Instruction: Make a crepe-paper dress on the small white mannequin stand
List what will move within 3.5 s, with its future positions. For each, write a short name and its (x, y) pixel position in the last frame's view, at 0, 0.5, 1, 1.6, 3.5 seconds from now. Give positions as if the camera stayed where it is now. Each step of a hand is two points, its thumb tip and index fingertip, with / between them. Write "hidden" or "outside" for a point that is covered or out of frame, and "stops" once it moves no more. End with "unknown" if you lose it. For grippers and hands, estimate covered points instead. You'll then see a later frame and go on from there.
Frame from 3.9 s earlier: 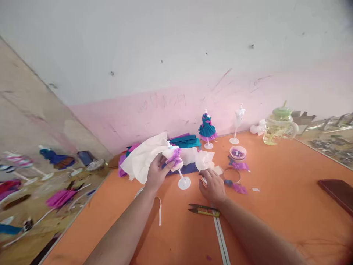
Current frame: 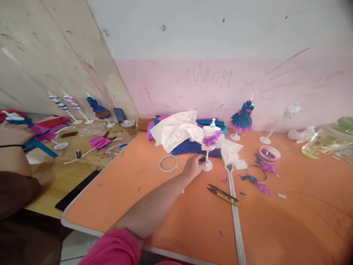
yellow thread snips: (223, 195) (223, 195) (222, 187) (221, 186) (219, 189)
left hand: (207, 162)/(207, 160) (209, 164)/(209, 160) (208, 164)/(209, 162) (208, 164)/(208, 162) (176, 171)/(172, 170)

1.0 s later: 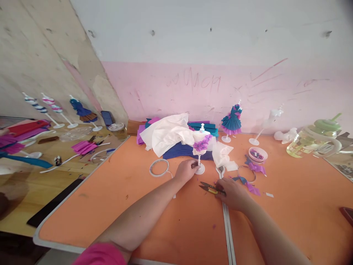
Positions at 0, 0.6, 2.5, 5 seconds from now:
left hand: (199, 167)/(200, 164) (199, 167)/(199, 165) (166, 176)/(162, 174) unknown
right hand: (220, 194)/(220, 191) (218, 194)/(220, 190) (212, 195)/(214, 191) (219, 193)/(213, 187)

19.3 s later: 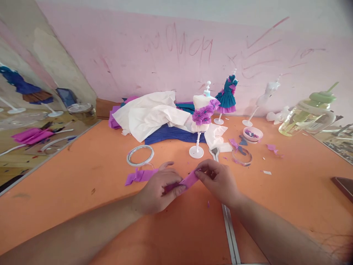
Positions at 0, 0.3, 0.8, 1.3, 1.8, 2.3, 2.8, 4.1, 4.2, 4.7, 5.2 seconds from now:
long purple crepe strip: (186, 181) (188, 177) (188, 176) (182, 182) (189, 176) (189, 176) (188, 174) (201, 170) (224, 152) (239, 138) (240, 138)
left hand: (183, 185)/(178, 193) (185, 179)/(178, 189) (185, 176)/(182, 184) (183, 177)/(184, 183) (187, 177)/(180, 187) (187, 181)/(183, 187) (186, 191)/(191, 168) (182, 180)/(192, 167) (180, 177)/(189, 168) (179, 176)/(184, 176) (179, 177)/(183, 178)
right hand: (198, 173)/(197, 173) (200, 170)/(199, 170) (201, 167)/(200, 168) (188, 190)/(182, 185) (203, 170)/(200, 170) (193, 185)/(192, 160) (208, 171)/(196, 164) (202, 162)/(198, 157) (221, 146)/(216, 144) (247, 135)/(244, 122) (243, 141)/(243, 139)

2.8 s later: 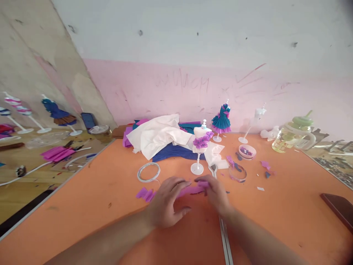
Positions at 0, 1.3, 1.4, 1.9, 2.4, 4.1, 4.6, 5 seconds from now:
long purple crepe strip: (189, 190) (199, 187) (218, 171) (233, 156) (232, 158) (238, 156) stops
large cream crepe sheet: (158, 135) (158, 135) (158, 135) (158, 135) (158, 135) (165, 145) (165, 148) (165, 150)
left hand: (187, 205)/(191, 185) (184, 195)/(191, 185) (182, 193)/(189, 185) (181, 192)/(186, 192) (181, 192)/(184, 193) (155, 147)/(156, 144) unknown
right hand: (205, 187)/(195, 182) (199, 180)/(197, 176) (215, 166)/(212, 164) (239, 154)/(237, 142) (234, 161)/(235, 159) (208, 192)/(202, 184) stops

